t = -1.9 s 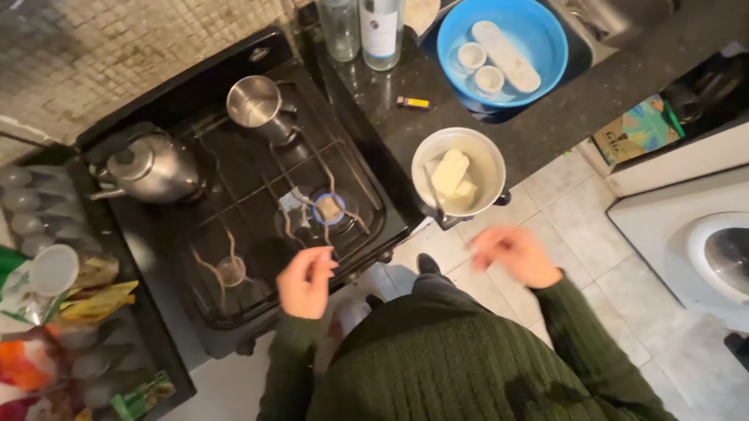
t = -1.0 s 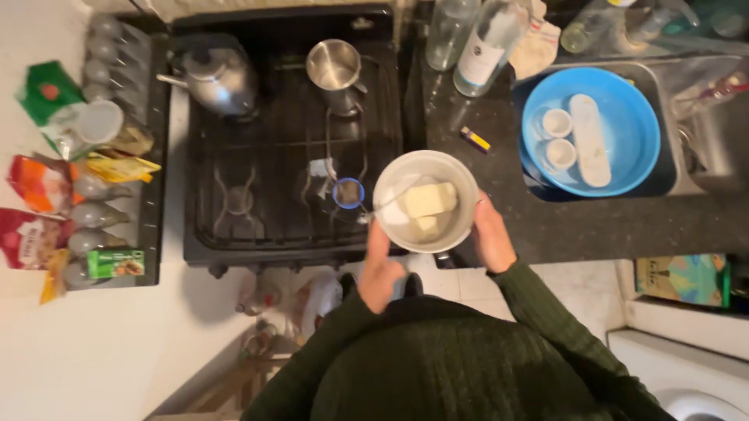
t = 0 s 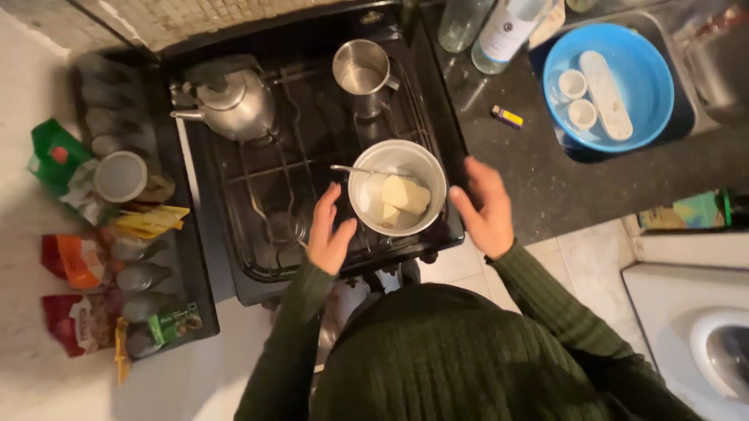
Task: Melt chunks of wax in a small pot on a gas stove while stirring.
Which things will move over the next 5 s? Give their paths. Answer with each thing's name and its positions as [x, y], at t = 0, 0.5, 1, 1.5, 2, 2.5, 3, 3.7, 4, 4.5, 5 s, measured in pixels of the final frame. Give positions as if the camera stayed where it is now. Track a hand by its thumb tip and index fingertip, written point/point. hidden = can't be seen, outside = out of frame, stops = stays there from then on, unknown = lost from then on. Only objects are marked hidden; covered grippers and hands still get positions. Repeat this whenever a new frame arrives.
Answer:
small metal pot with wax chunks: [397, 187] [397, 187] [397, 187] [370, 207] stops
metal table knife: [366, 171] [355, 178] [431, 169] [398, 182] [445, 215] [436, 213] [424, 216] [403, 218] [404, 209] [420, 214] [416, 224]
left hand: [353, 222]/[339, 187] [366, 262]/[357, 248] [388, 248]/[381, 235] [379, 253]/[381, 267] [382, 255]/[375, 256] [380, 253]/[377, 263] stops
right hand: [453, 194]/[468, 163] [348, 181]/[355, 173] [438, 169]/[440, 169] [409, 179]/[407, 179] [465, 218]/[463, 215] [456, 205]/[454, 207] [443, 215]/[436, 213] [413, 221]/[407, 219] [420, 213]/[414, 211] [433, 217]/[430, 217] [428, 221]/[424, 225]

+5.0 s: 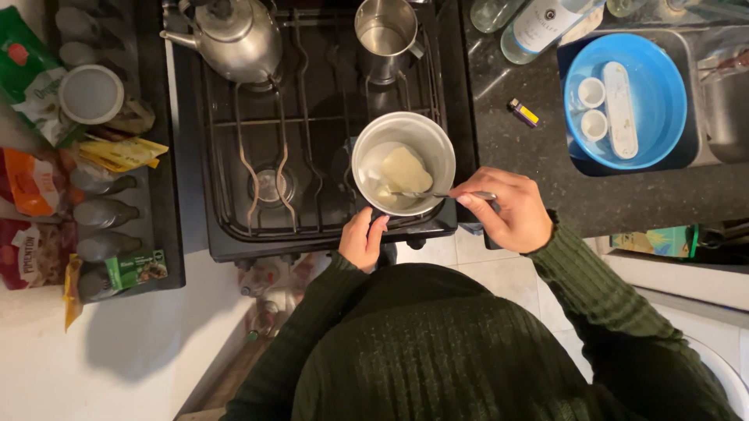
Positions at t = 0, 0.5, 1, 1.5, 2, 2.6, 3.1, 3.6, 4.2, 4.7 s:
metal table knife: [444, 195] [428, 193] [431, 190] [446, 203] [447, 197] [434, 190] [430, 191] [453, 174] [408, 171] [398, 173]
left hand: [388, 219]/[382, 229] [388, 220]/[382, 231] [387, 219]/[381, 231] [387, 220]/[381, 232] [388, 220]/[381, 230] [389, 220]/[382, 230] [389, 221]/[380, 229] [374, 210]/[371, 227] [349, 173]/[347, 206] [350, 173]/[347, 205]
right hand: [463, 194]/[457, 197] [440, 196]/[435, 197] [440, 196]/[435, 196] [462, 205]/[458, 207] [460, 197]/[457, 197] [445, 195]/[441, 195] [437, 196]/[435, 193] [507, 192]/[481, 181] [439, 167]/[417, 164] [416, 179]/[413, 174]

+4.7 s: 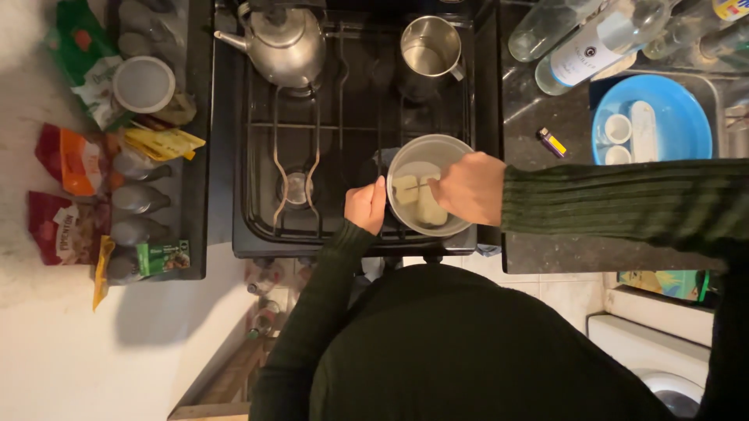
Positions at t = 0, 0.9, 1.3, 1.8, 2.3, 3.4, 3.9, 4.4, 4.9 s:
metal table knife: [428, 184] [470, 183] [464, 193] [457, 189] [483, 182] [460, 171] [440, 169] [467, 172] [469, 178]
right hand: [446, 191]/[443, 186] [510, 181]/[496, 180] [490, 199]/[493, 205] [469, 189]/[488, 201] [514, 167]/[524, 188] [486, 172]/[487, 176] [455, 165]/[468, 184] [508, 172]/[501, 186] [492, 178]/[498, 189]

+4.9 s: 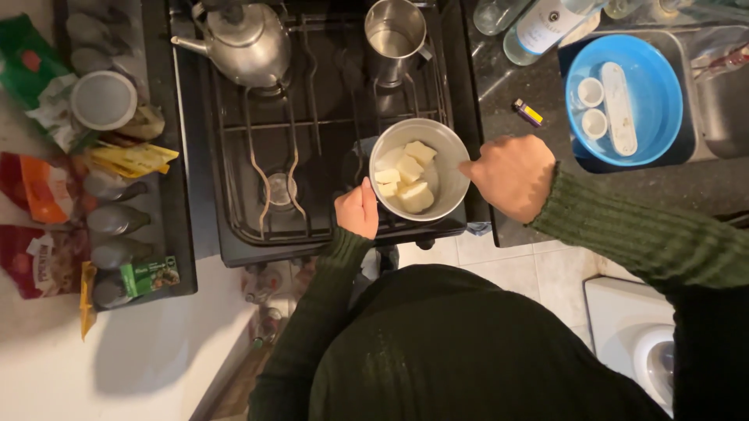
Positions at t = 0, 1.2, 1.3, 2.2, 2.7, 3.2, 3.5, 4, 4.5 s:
metal table knife: [454, 166] [458, 156] [452, 157] [444, 153] [440, 154] [480, 163] [497, 166] [484, 178] [479, 172]
left hand: [366, 181]/[371, 209] [366, 181]/[370, 208] [366, 181]/[371, 208] [366, 181]/[370, 210] [366, 181]/[371, 210] [393, 222]/[387, 237] [396, 223]/[389, 239] [408, 228]/[406, 226] [400, 225]/[398, 233]
right hand: [477, 163]/[484, 174] [492, 160]/[491, 168] [480, 162]/[476, 168] [473, 156]/[469, 160] [470, 161]/[459, 165] [517, 174]/[516, 163] [534, 166]/[533, 160] [491, 182]/[488, 177] [528, 187]/[516, 176]

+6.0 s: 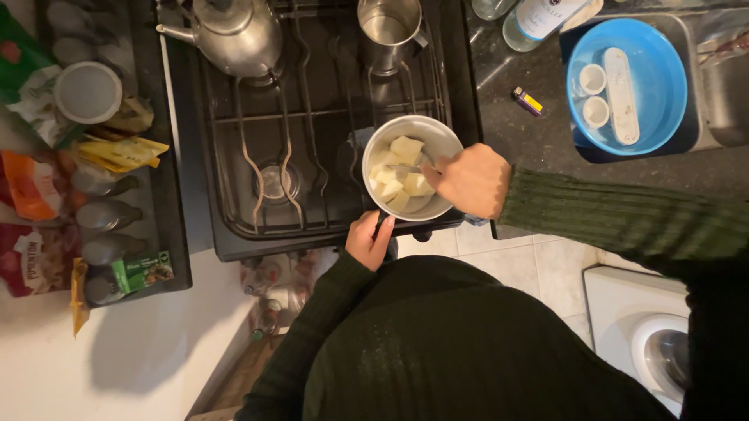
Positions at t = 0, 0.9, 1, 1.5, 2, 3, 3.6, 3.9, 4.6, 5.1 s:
small metal pot with wax chunks: [413, 167] [414, 167] [413, 167] [413, 166] [416, 167] [419, 170] [427, 177] stops
metal table knife: [419, 168] [417, 171] [416, 171] [415, 171] [436, 191] [446, 207] [447, 194] [463, 168] [461, 166] [448, 173]
left hand: [392, 220]/[391, 226] [392, 218]/[389, 221] [392, 218]/[389, 220] [393, 217]/[391, 220] [395, 221]/[392, 222] [399, 220]/[393, 225] [406, 226]/[397, 234] stops
right hand: [440, 170]/[437, 174] [437, 181]/[434, 178] [436, 184]/[434, 179] [434, 174]/[432, 178] [460, 208]/[452, 198] [483, 209]/[481, 222] [468, 190]/[459, 191] [495, 176]/[485, 169] [486, 160]/[492, 165] [478, 166]/[468, 165]

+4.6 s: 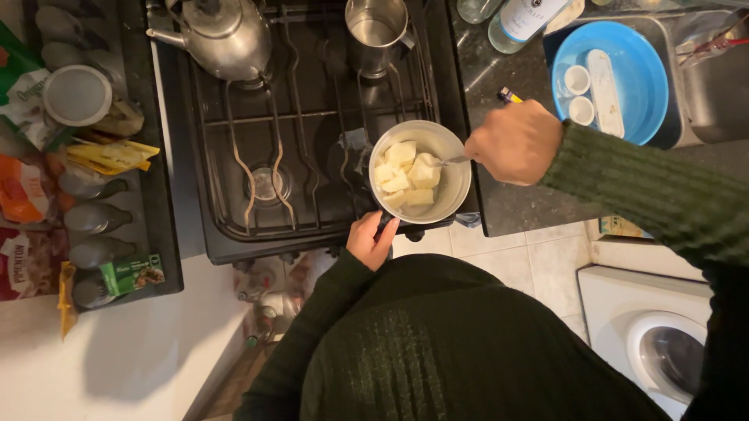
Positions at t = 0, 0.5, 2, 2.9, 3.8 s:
metal table knife: [454, 160] [442, 167] [457, 175] [417, 132] [410, 140]
right hand: [479, 153]/[485, 158] [471, 159]/[461, 159] [475, 172]/[491, 182] [462, 108]/[457, 117] [448, 129]/[442, 126]

